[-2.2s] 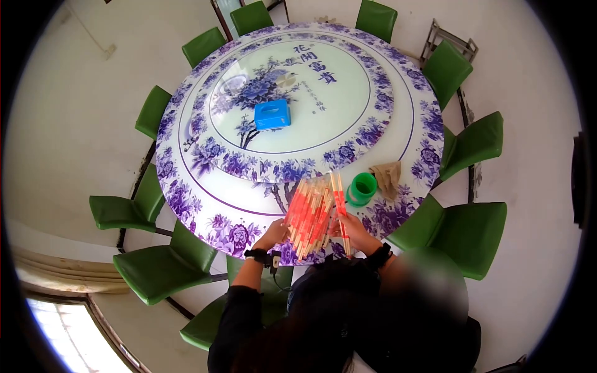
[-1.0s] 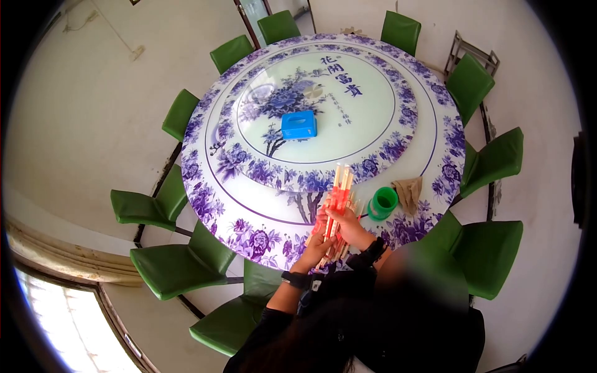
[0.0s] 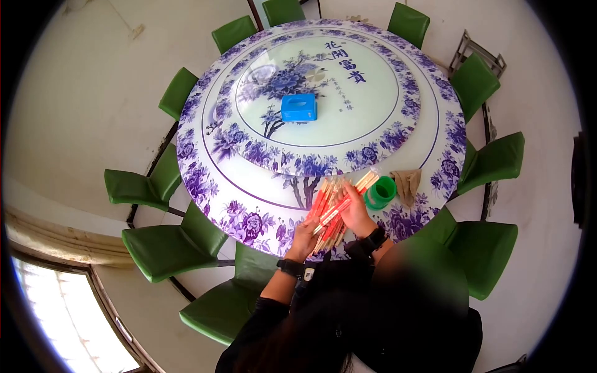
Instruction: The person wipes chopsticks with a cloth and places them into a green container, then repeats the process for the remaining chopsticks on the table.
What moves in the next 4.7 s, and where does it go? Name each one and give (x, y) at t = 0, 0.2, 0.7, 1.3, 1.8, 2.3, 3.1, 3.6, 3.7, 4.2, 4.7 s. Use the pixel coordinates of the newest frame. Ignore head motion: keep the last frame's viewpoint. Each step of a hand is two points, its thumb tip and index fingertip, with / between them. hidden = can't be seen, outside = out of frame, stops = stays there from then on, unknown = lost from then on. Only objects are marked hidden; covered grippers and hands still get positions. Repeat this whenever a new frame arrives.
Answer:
bundle of red-wrapped chopsticks: (346, 202) (352, 199) (402, 203) (422, 223) (401, 212) (361, 198) (355, 195) (355, 195) (354, 196) (353, 195) (348, 202)
few red-wrapped chopsticks: hidden hidden hidden hidden (325, 189) (346, 183) (326, 181) hidden hidden hidden hidden
left hand: (316, 221)/(322, 216) (328, 221)/(332, 217) (303, 218)/(305, 217) (307, 222)/(303, 220) (309, 210)/(312, 216) (341, 216)/(340, 211) (314, 213)/(319, 211) (327, 218)/(328, 215) (331, 221)/(330, 216) (333, 225)/(330, 212) (327, 225)/(331, 217)
right hand: (348, 181)/(346, 195) (338, 190)/(341, 202) (394, 194)/(399, 207) (414, 213)/(417, 226) (391, 207)/(391, 217) (355, 192)/(343, 198) (346, 189)/(341, 192) (353, 186)/(348, 189) (349, 187)/(345, 191) (347, 189)/(344, 186) (376, 173)/(364, 168)

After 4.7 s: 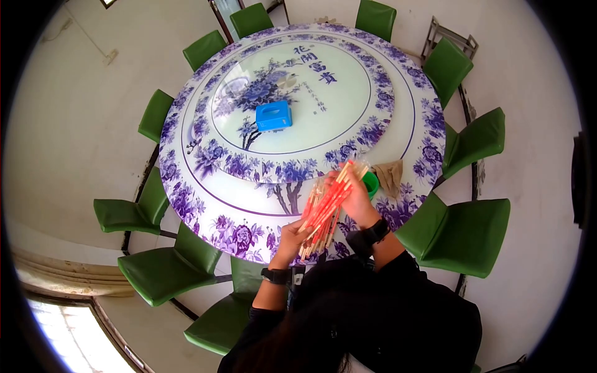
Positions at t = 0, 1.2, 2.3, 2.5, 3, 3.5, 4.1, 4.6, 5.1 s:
bundle of red-wrapped chopsticks: (329, 202) (334, 205) (410, 209) (408, 209) (406, 211) (381, 202) (336, 199) stops
few red-wrapped chopsticks: hidden hidden hidden hidden (304, 209) (294, 199) (311, 183) (311, 185) hidden
left hand: (311, 227)/(314, 219) (309, 222)/(314, 219) (304, 236)/(299, 235) (302, 230)/(295, 231) (297, 228)/(293, 229) (287, 219)/(291, 229) (311, 216)/(314, 211) (308, 216)/(312, 217) (314, 225)/(320, 234)
right hand: (352, 170)/(340, 167) (357, 173)/(349, 184) (399, 208)/(403, 214) (398, 206)/(403, 214) (395, 209)/(398, 215) (369, 202)/(371, 207) (327, 195)/(321, 199) (326, 193)/(320, 195) (337, 189)/(323, 190)

